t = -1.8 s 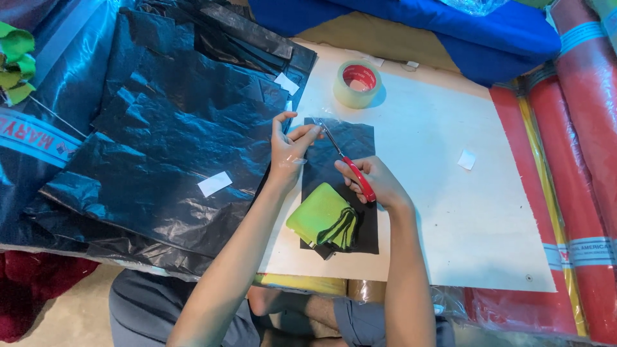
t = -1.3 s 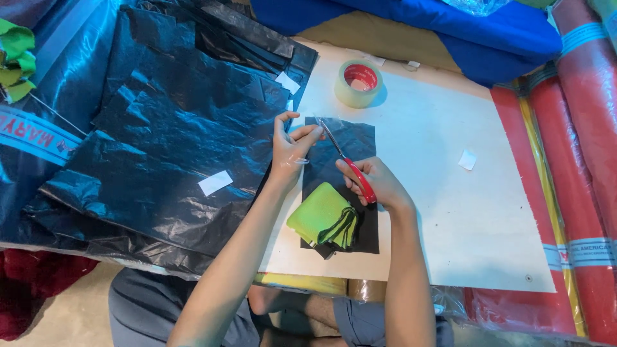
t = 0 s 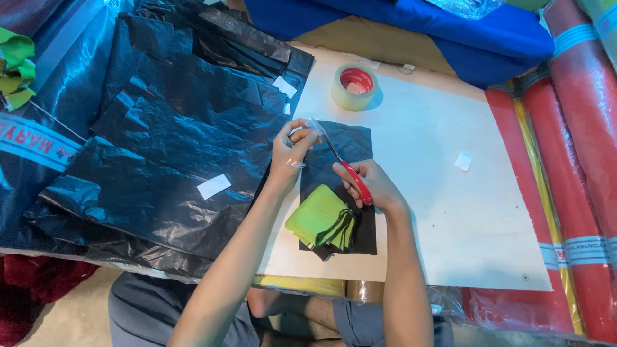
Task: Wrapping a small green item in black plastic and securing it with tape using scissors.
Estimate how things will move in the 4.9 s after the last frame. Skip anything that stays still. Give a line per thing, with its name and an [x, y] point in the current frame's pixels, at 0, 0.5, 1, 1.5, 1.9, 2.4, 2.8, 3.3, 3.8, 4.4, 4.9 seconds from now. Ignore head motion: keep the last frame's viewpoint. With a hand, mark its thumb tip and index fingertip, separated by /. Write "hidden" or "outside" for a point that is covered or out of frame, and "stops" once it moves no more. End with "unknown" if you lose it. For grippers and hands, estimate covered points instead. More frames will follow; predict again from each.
red-handled scissors: [346, 168] [350, 165] [373, 143] [375, 142] [378, 141] [376, 140] [357, 143] [357, 143] [347, 135] [346, 140] [346, 140]
piece of clear tape: [316, 128] [315, 122] [337, 140] [338, 140] [339, 142] [340, 144] [334, 144] [334, 139] [317, 144] [328, 153] [309, 140]
left hand: [317, 133]/[309, 121] [309, 126]/[302, 118] [334, 149]/[328, 126] [336, 148]/[334, 137] [331, 141]/[330, 141] [332, 142]/[330, 135] [333, 143]/[330, 133] [332, 136]/[327, 129] [318, 133]/[331, 132] [330, 145]/[338, 148] [312, 136]/[311, 120]
right hand: [336, 169]/[347, 189] [341, 164]/[346, 186] [347, 145]/[352, 151] [347, 144]/[355, 144] [351, 143]/[358, 142] [350, 143]/[353, 140] [331, 153]/[339, 142] [337, 145]/[342, 146] [344, 150]/[358, 137] [345, 140]/[346, 135] [324, 166]/[327, 157]

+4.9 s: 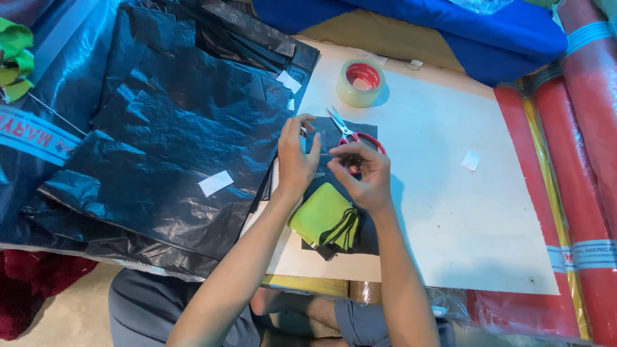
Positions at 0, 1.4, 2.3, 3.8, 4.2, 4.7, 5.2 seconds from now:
piece of clear tape: [313, 138] [312, 133] [314, 132] [339, 139] [339, 135] stops
left hand: [316, 134]/[315, 117] [310, 133]/[309, 109] [314, 130]/[307, 109] [338, 140]/[333, 134] [328, 135]/[329, 127] [339, 140]/[341, 129] [333, 140]/[334, 128]
right hand: [328, 165]/[332, 156] [314, 187]/[311, 161] [310, 185]/[329, 177] [344, 142]/[347, 137] [349, 138]/[348, 139] [348, 141]/[351, 137] [349, 138]/[355, 130]

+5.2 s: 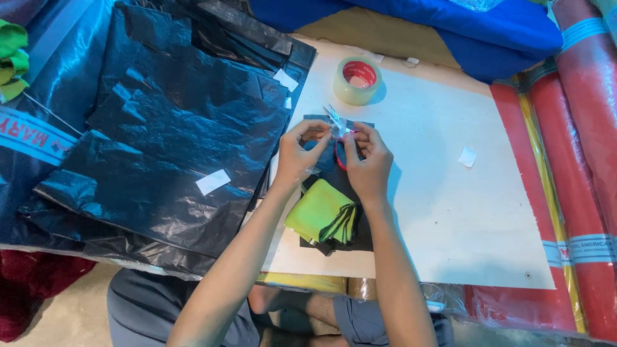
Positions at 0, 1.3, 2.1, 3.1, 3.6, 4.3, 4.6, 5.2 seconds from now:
red-handled scissors: [345, 136] [340, 157] [338, 162] [338, 160] [339, 159] [340, 160] stops
piece of clear tape: [338, 130] [310, 109] [310, 111] [311, 111] [311, 113] stops
left hand: [330, 137]/[331, 125] [303, 119]/[297, 107] [305, 120]/[297, 107] [306, 121]/[294, 105] [307, 124]/[292, 104] stops
right hand: [346, 135]/[352, 127] [326, 158]/[340, 178] [327, 163]/[340, 187] [336, 164]/[348, 185] [335, 166]/[347, 180] [338, 167]/[351, 181] [337, 167]/[348, 184] [335, 169]/[349, 192]

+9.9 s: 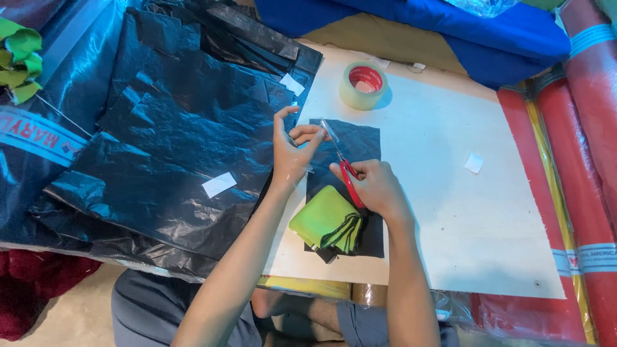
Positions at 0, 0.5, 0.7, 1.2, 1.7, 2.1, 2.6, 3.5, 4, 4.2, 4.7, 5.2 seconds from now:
red-handled scissors: [344, 166] [345, 166] [346, 167] [345, 169] [353, 173] [359, 151] [357, 145] stops
piece of clear tape: [324, 128] [323, 127] [323, 127] [322, 128] [317, 132] [320, 137] [338, 143] [337, 138] [333, 134] [333, 134] [338, 137] [338, 141]
left hand: [323, 135]/[299, 107] [322, 135]/[300, 108] [317, 133]/[301, 109] [319, 128]/[321, 124] [311, 123]/[317, 123] [317, 129]/[321, 128] [331, 138]/[337, 136] [325, 132]/[331, 123] [312, 128]/[323, 115] [310, 126]/[322, 115] [310, 128]/[325, 119] [326, 139]/[339, 131]
right hand: [334, 168]/[349, 194] [334, 168]/[349, 194] [333, 169]/[348, 195] [333, 170]/[344, 196] [342, 166]/[345, 197] [349, 161]/[358, 159] [359, 143]/[363, 136] [353, 149]/[352, 148] [336, 152]/[339, 153] [336, 152]/[339, 153] [343, 145]/[354, 137] [347, 146]/[349, 144]

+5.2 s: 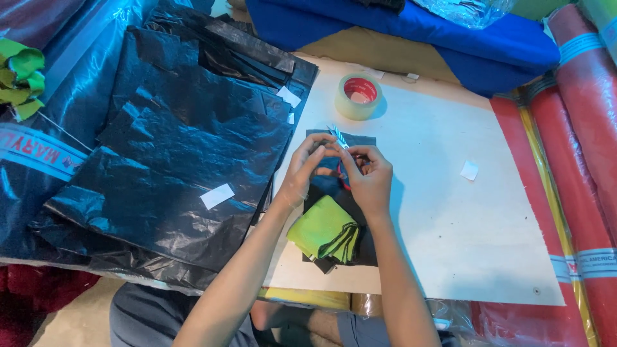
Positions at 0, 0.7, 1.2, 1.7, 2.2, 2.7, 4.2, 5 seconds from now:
red-handled scissors: [346, 149] [346, 149] [346, 149] [346, 149] [346, 149] [346, 149] [396, 149] [408, 155]
piece of clear tape: [334, 148] [323, 136] [326, 137] [327, 135] [327, 136] [325, 135] hidden hidden
left hand: [322, 147]/[335, 139] [322, 144]/[326, 131] [333, 142]/[328, 128] [337, 151]/[332, 135] [333, 158]/[332, 133] [332, 155]/[329, 133] [317, 134]/[320, 125] [326, 138]/[327, 129]
right hand: [343, 153]/[345, 151] [327, 173]/[335, 185] [314, 177]/[324, 190] [313, 178]/[325, 187] [312, 178]/[325, 183] [310, 179]/[326, 170] [386, 161]/[401, 159] [396, 163]/[412, 163]

